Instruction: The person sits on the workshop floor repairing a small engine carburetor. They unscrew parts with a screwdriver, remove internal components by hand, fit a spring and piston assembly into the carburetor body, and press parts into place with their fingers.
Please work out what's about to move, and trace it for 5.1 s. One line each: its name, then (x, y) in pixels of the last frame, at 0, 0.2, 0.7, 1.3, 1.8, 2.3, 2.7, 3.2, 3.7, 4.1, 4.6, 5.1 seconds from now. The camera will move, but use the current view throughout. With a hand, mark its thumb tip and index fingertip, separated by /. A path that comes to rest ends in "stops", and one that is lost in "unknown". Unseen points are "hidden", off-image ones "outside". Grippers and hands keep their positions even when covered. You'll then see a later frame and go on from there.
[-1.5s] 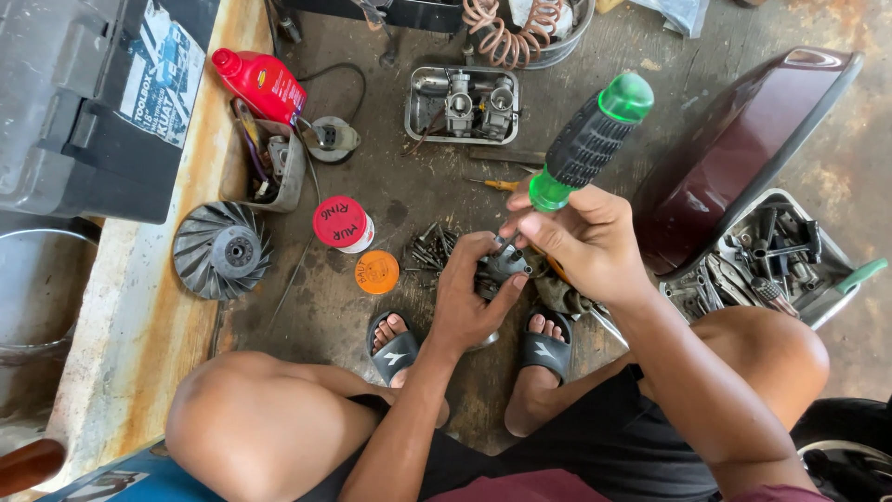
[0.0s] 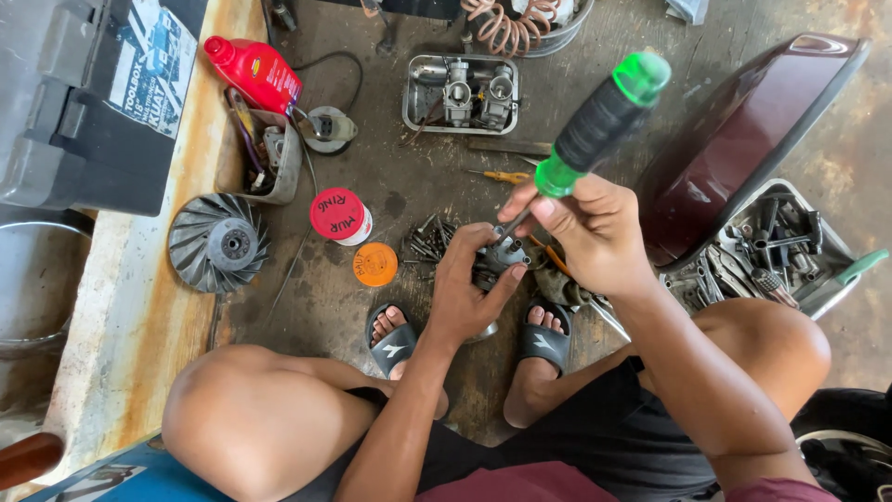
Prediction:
green and black screwdriver: (585, 144) (587, 146) (617, 143) (618, 144) (482, 185) (475, 189) (504, 159) (479, 200) (511, 194) (485, 254) (482, 262) (478, 266)
grey carburetor body: (498, 261) (497, 261) (496, 259) (496, 258) (482, 256) (480, 254) (468, 249) (411, 229) (411, 224) (419, 229) (423, 235) (428, 239)
small grey carburetor top cap: (507, 252) (508, 252) (509, 250) (506, 248) (476, 246) (462, 250) (452, 242) (393, 187) (387, 159) (412, 181) (421, 207) (428, 222)
left hand: (522, 267)/(496, 241) (522, 267)/(497, 242) (520, 266)/(495, 241) (522, 265)/(497, 240) (510, 255)/(486, 230) (510, 251)/(484, 228) (494, 244)/(467, 223) (429, 215)/(403, 205) (428, 212)/(403, 200) (433, 217)/(408, 204) (437, 219)/(411, 206) (446, 225)/(420, 211)
right hand: (539, 201)/(523, 202) (523, 212)/(526, 190) (539, 196)/(528, 200) (542, 199)/(538, 199) (490, 244)/(503, 238) (495, 232)/(498, 230) (501, 199)/(501, 198) (494, 221)/(500, 225) (511, 222)/(516, 228) (498, 277)/(505, 278) (488, 287)/(502, 275) (500, 258)/(495, 246)

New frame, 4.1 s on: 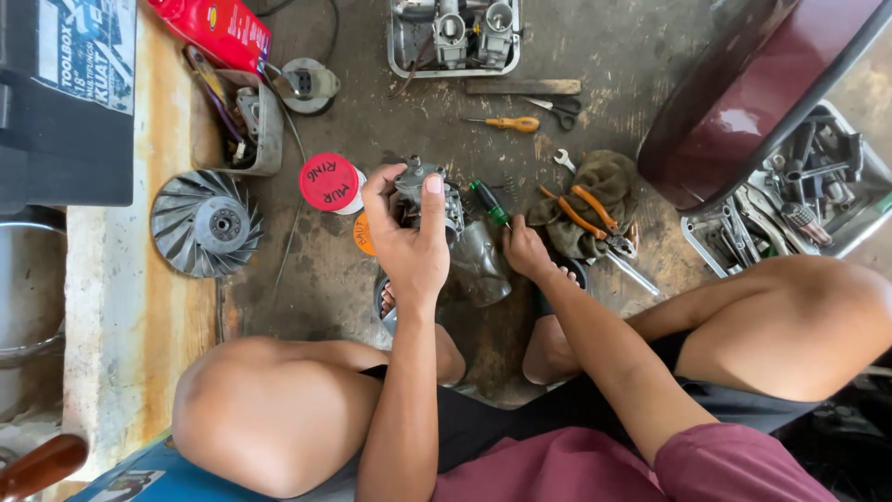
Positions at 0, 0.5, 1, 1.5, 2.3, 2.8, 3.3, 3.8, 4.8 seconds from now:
grey carburetor body: (422, 197) (428, 204) (433, 208) (488, 233) (497, 238) (490, 248) (432, 223) (427, 226) (434, 195)
small grey carburetor top cap: (415, 177) (424, 192) (434, 198) (509, 242) (529, 243) (597, 206) (537, 166) (526, 181) (520, 177)
left hand: (437, 182)/(406, 168) (442, 185)/(410, 171) (453, 191)/(421, 176) (521, 236)/(488, 202) (542, 256)/(496, 215) (550, 282)/(478, 237) (427, 209)/(395, 173) (434, 210)/(413, 192) (449, 195)/(421, 171)
right hand: (507, 230)/(515, 231) (498, 241)/(512, 228) (509, 211)/(504, 198) (553, 176)/(536, 171) (532, 228)/(532, 207) (592, 169)/(579, 153) (531, 171)/(534, 165) (522, 190)/(531, 178) (495, 80)/(509, 23)

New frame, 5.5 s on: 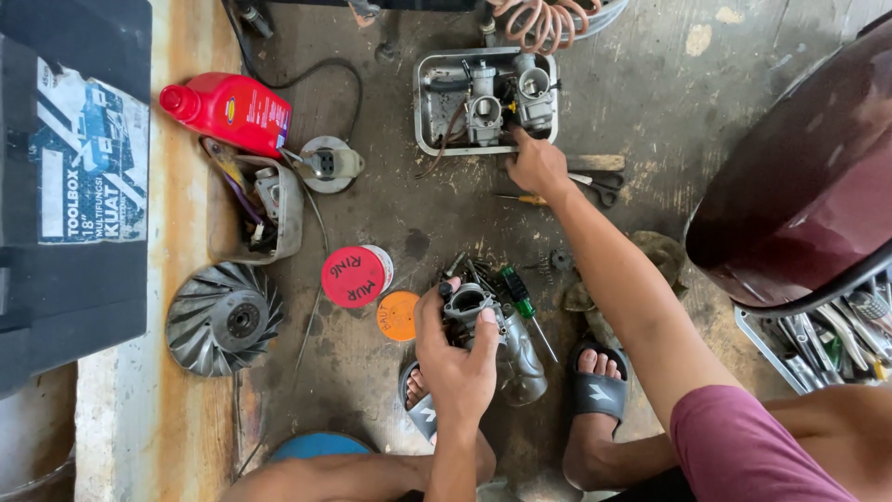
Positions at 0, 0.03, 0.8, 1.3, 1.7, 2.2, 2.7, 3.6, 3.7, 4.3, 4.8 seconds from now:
grey carburetor body: (471, 314) (471, 313) (472, 312) (473, 313) (473, 313) (474, 314) (471, 325) (536, 382) (571, 426) outside outside
thin silver jet needle: hidden hidden hidden hidden hidden hidden hidden (603, 228) (650, 287) outside outside
left hand: (488, 316)/(457, 284) (488, 316)/(456, 283) (488, 318)/(456, 283) (490, 318)/(459, 286) (490, 318)/(458, 283) (491, 319)/(461, 285) (487, 327)/(457, 295) (540, 379)/(506, 310) (571, 420)/(576, 363) outside outside
right hand: (515, 159)/(518, 130) (515, 158)/(518, 133) (526, 153)/(537, 149) (517, 148)/(526, 152) (513, 155)/(523, 143) (533, 140)/(530, 140) (524, 146)/(528, 139) (588, 269)/(583, 246) (637, 310)/(621, 292) outside outside

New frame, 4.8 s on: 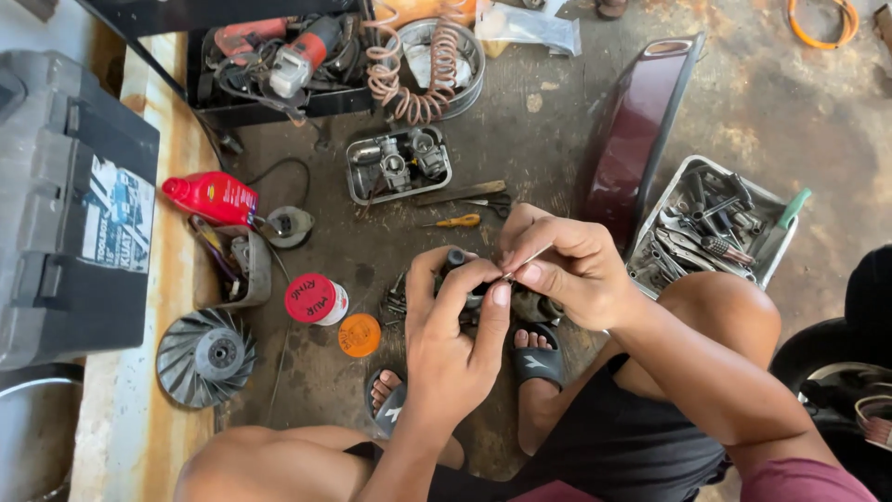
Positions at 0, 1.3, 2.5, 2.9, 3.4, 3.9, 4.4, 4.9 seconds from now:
grey carburetor body: (468, 290) (433, 295) (447, 311) (448, 312) (450, 311) (447, 305) stops
thin silver jet needle: (525, 261) (493, 287) (504, 284) (507, 285) (504, 282) (503, 274) stops
left hand: (504, 293)/(499, 270) (486, 304)/(476, 282) (459, 310)/(466, 275) (460, 311)/(466, 272) (458, 305)/(464, 271) (453, 295)/(462, 265) stops
right hand: (518, 273)/(513, 273) (519, 288)/(527, 274) (516, 295)/(504, 280) (518, 293)/(506, 279) (516, 289)/(502, 278) (515, 272)/(503, 269) (518, 262)/(506, 266) (517, 262)/(509, 264)

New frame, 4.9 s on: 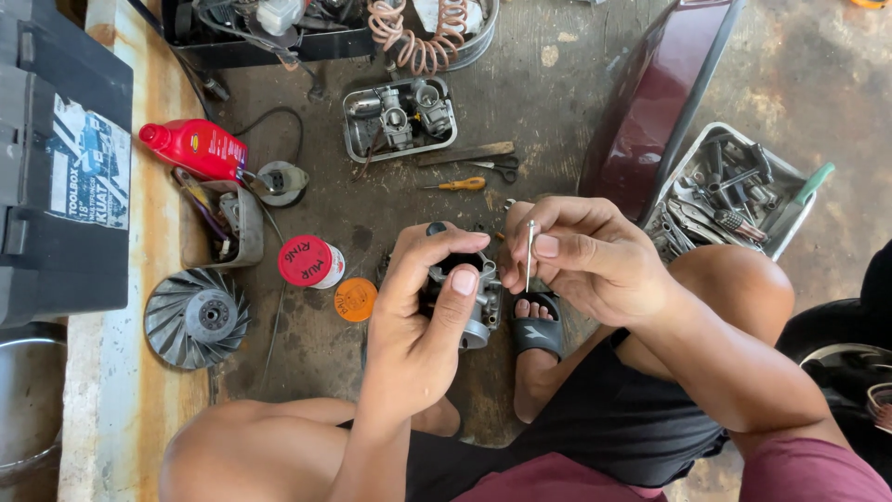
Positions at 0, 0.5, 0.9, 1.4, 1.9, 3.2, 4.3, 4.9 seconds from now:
thin silver jet needle: (528, 255) (526, 256) (523, 255) (523, 252) (517, 257) (514, 256) (498, 271) (498, 272)
left hand: (473, 276)/(483, 245) (475, 278)/(482, 246) (472, 276)/(482, 246) (512, 310)/(471, 233) (514, 302)/(477, 224) (507, 298)/(468, 221) (482, 253)/(464, 215) (483, 252)/(463, 217)
right hand: (544, 245)/(535, 247) (541, 249)/(532, 248) (537, 255)/(531, 246) (533, 250)/(530, 249) (529, 257)/(525, 248) (523, 256)/(523, 251) (504, 267)/(501, 267) (502, 269)/(499, 269)

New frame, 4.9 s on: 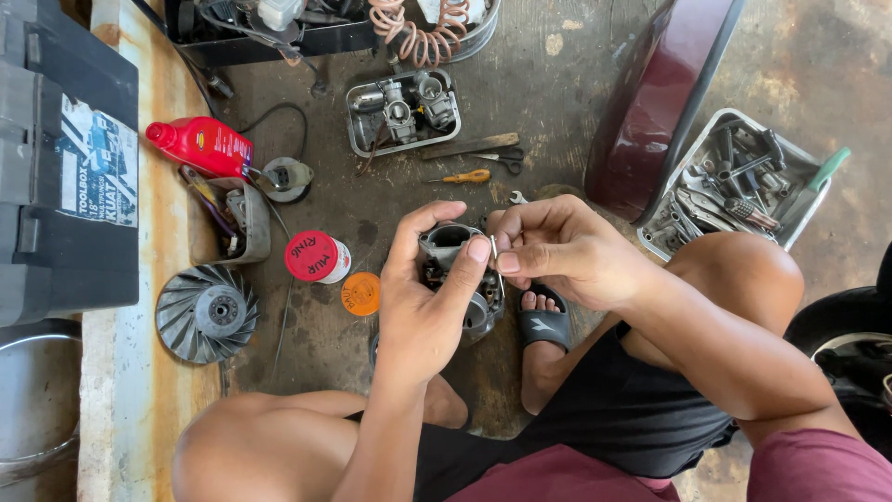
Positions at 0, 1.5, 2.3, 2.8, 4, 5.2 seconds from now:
left hand: (482, 246)/(462, 210) (485, 244)/(463, 208) (484, 243)/(464, 209) (484, 244)/(464, 209) (490, 246)/(468, 208) (442, 229)/(455, 196)

